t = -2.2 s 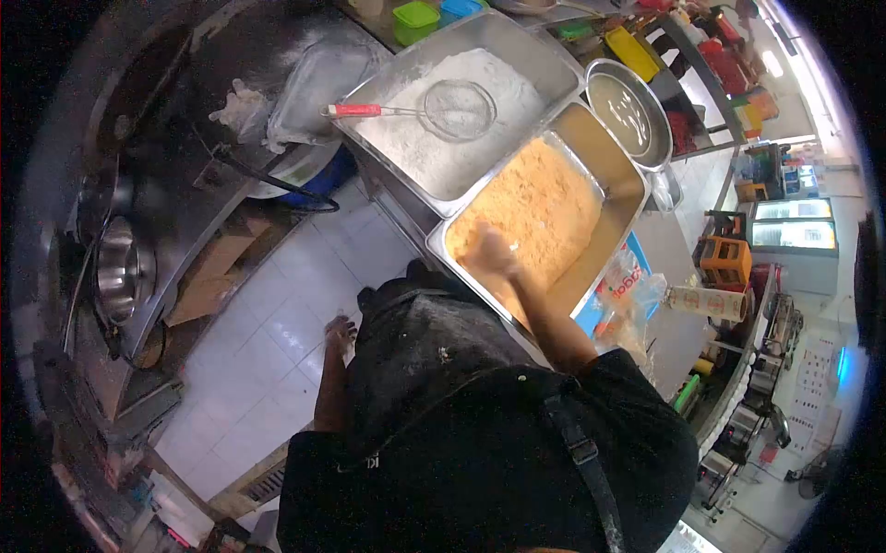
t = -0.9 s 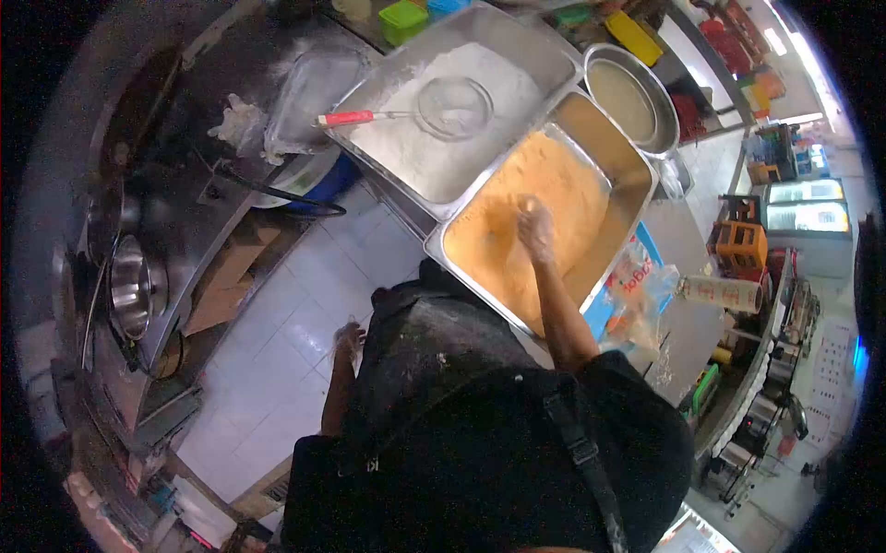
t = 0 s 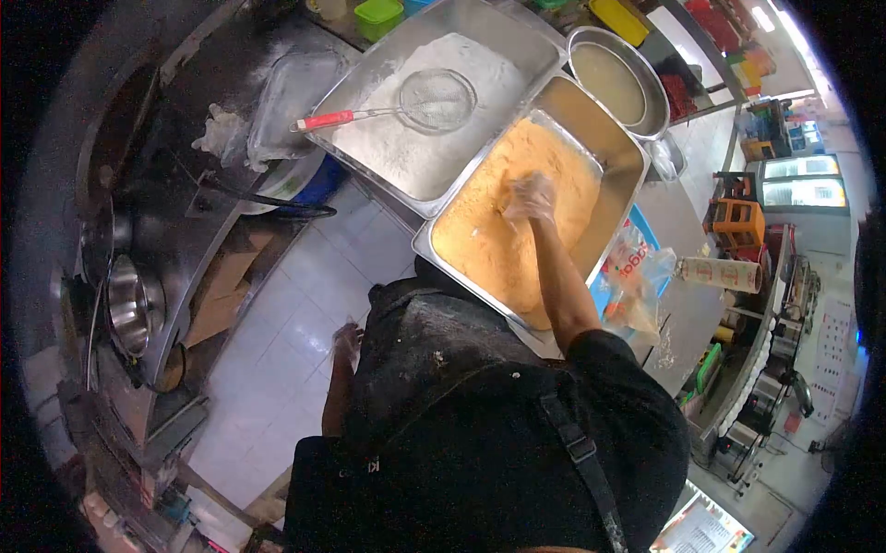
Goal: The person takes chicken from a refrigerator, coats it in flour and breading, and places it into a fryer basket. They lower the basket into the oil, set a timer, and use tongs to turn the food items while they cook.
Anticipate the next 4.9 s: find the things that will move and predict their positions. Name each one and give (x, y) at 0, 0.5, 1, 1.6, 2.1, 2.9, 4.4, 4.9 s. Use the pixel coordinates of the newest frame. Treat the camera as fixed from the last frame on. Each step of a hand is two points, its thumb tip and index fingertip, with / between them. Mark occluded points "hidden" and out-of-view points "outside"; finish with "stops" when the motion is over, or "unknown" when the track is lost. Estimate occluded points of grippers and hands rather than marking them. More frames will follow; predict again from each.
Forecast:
breaded chicken drumstick: (515, 191) (540, 174) (516, 217) (469, 252) (503, 204) (460, 270) (527, 476) (313, 548)
left hand: (353, 318)/(359, 322) (351, 320)/(357, 318) (347, 324)/(357, 324) (351, 327)/(359, 326) (352, 321)/(362, 324) (347, 355)/(353, 349) (366, 455)/(372, 451) (359, 515)/(361, 508)
right hand: (524, 183)/(532, 187) (558, 182)/(557, 182) (512, 229)/(518, 228) (494, 244)/(495, 251) (534, 207)/(536, 207) (491, 255)/(495, 261) (514, 449)/(519, 445) (317, 505)/(313, 503)

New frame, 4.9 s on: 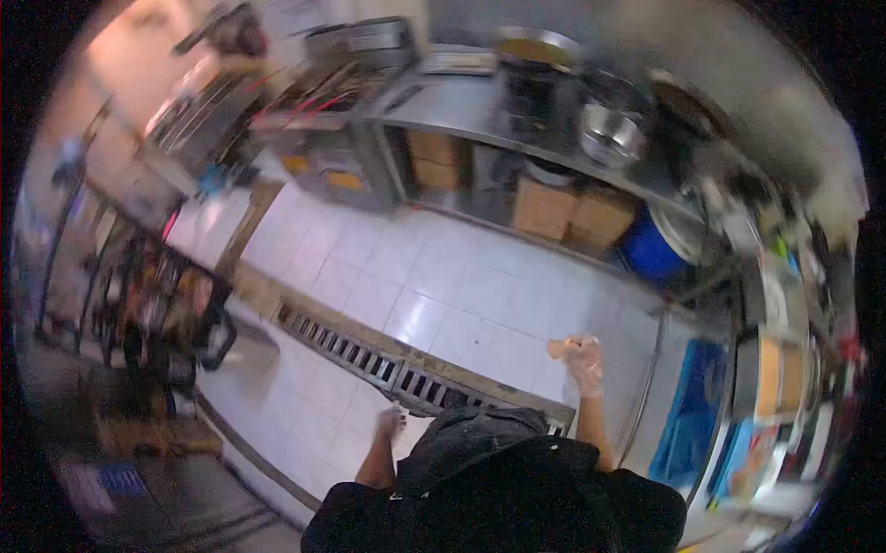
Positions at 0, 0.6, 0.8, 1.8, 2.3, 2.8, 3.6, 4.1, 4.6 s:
breaded chicken drumstick: (556, 348) (374, 200) (329, 165) (289, 60) (279, 54) (276, 50) (300, 61) hidden hidden
dark metal tongs: (401, 97) (401, 97) (401, 97) (401, 97) (401, 97) (401, 97) (401, 97) (411, 90) (291, 62)
left hand: (402, 411)/(409, 412) (330, 312)/(337, 317) (311, 311)/(318, 313) (243, 124)/(250, 126) (270, 71)/(274, 76) (263, 71)/(267, 75) (282, 88)/(282, 92) (288, 95)/(288, 96) (267, 97)/(270, 105)
right hand: (572, 344)/(575, 338) (395, 214)/(402, 216) (346, 181)/(354, 182) (306, 60)/(311, 58) (304, 40)/(311, 43) (287, 96)/(287, 102) (406, 101)/(411, 105) (406, 104)/(413, 111) (290, 64)/(298, 62)

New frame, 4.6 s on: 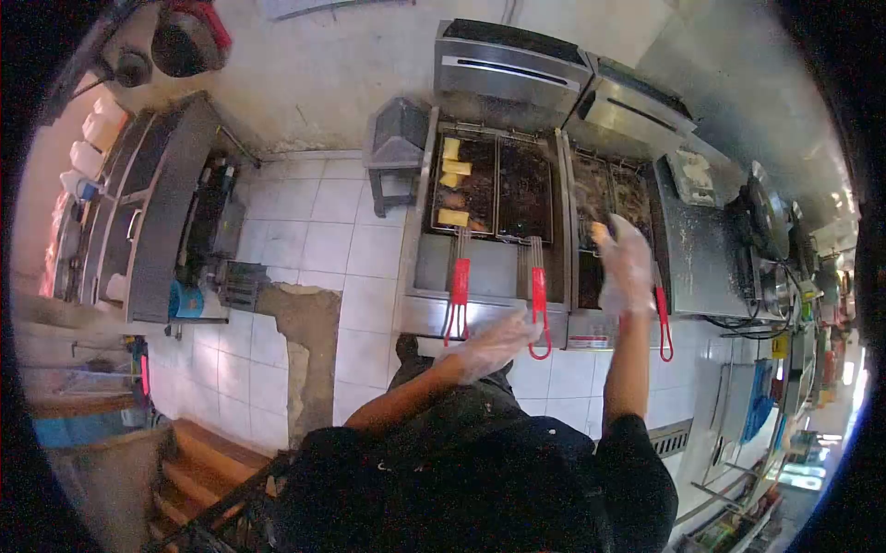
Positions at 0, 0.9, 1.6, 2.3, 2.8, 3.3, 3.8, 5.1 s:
dark metal tongs: (617, 227) (483, 173) (498, 174) (492, 183) (481, 215) (491, 216) (512, 237) (706, 296)
left hand: (542, 329)/(529, 332) (354, 381)/(363, 383) (351, 376)/(358, 376) (349, 375)/(354, 375) (355, 381)/(361, 382) (350, 371)/(358, 375) (360, 365)/(364, 371) (633, 309)/(636, 320)
right hand: (605, 228)/(619, 220) (505, 179)/(520, 180) (522, 191)/(540, 190) (511, 192)/(529, 206) (504, 220)/(521, 212) (507, 220)/(523, 213) (532, 263)/(546, 270) (665, 303)/(661, 308)

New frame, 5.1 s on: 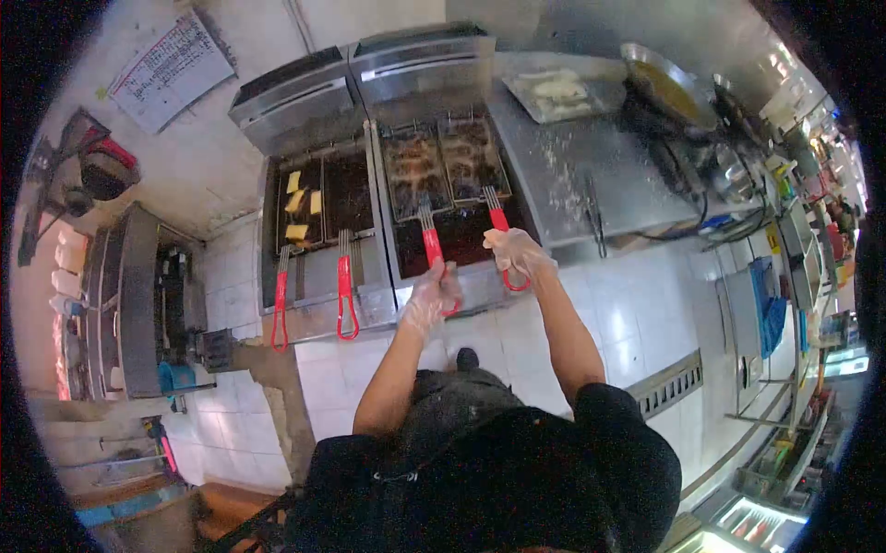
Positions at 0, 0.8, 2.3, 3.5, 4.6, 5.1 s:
left hand: (442, 262)/(454, 273) (433, 260)/(447, 272) (447, 260)/(446, 278) (451, 273)/(445, 291) (458, 262)/(456, 280) (453, 266)/(455, 277)
right hand: (493, 240)/(496, 248) (505, 287)/(509, 289) (508, 255)/(518, 268) (503, 264)/(509, 277) (506, 259)/(511, 264) (506, 251)/(508, 262)

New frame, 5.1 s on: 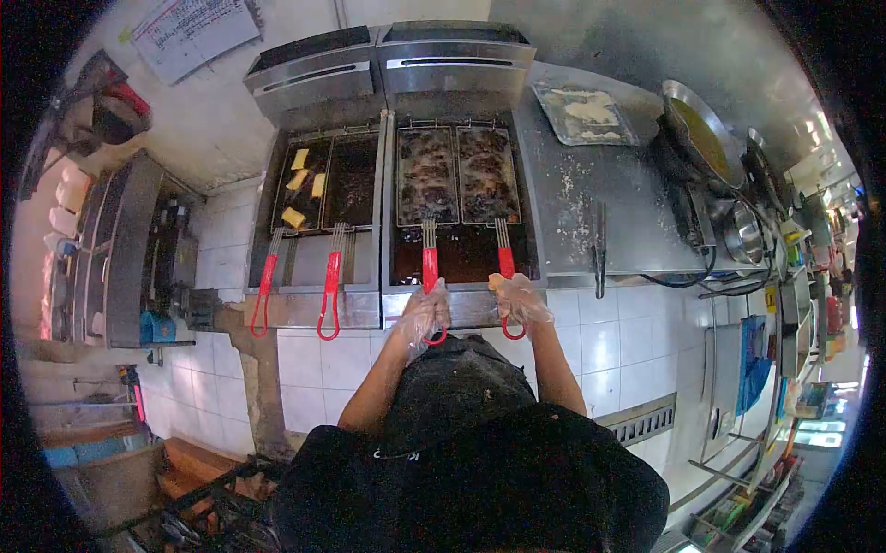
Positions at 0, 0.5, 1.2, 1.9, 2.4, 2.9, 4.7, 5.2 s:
left hand: (445, 286)/(444, 297) (438, 283)/(445, 298) (358, 342)/(370, 342) (261, 283)/(275, 288) (263, 312)/(273, 316) (261, 301)/(266, 307) (297, 289)/(298, 289) (283, 320)/(268, 311)
right hand: (502, 281)/(501, 291) (509, 275)/(510, 286) (509, 271)/(518, 271) (366, 342)/(373, 334) (316, 337)/(320, 330) (319, 330)/(325, 328) (418, 495)/(418, 490) (440, 478)/(439, 478)

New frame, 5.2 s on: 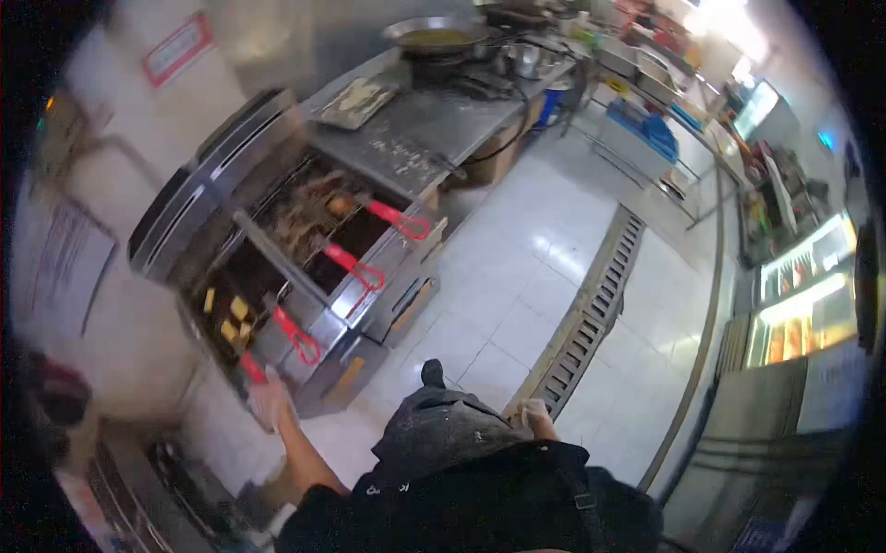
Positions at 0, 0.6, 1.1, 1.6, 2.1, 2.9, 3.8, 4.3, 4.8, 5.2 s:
left hand: (275, 378)/(262, 388) (350, 257)/(327, 255) (385, 254)/(356, 255) (399, 274)/(368, 280) (399, 277)/(379, 283) (492, 185)/(483, 186) (579, 176)/(580, 181) (666, 146)/(662, 149) (660, 149)/(658, 152) (706, 120)/(703, 124)
right hand: (522, 412)/(522, 413) (527, 364)/(528, 366) (549, 318)/(547, 324) (502, 250)/(506, 251) (536, 282)/(536, 287) (577, 315)/(573, 315) (647, 260)/(646, 262) (707, 215)/(704, 218) (716, 135)/(717, 137) (708, 133)/(709, 132)

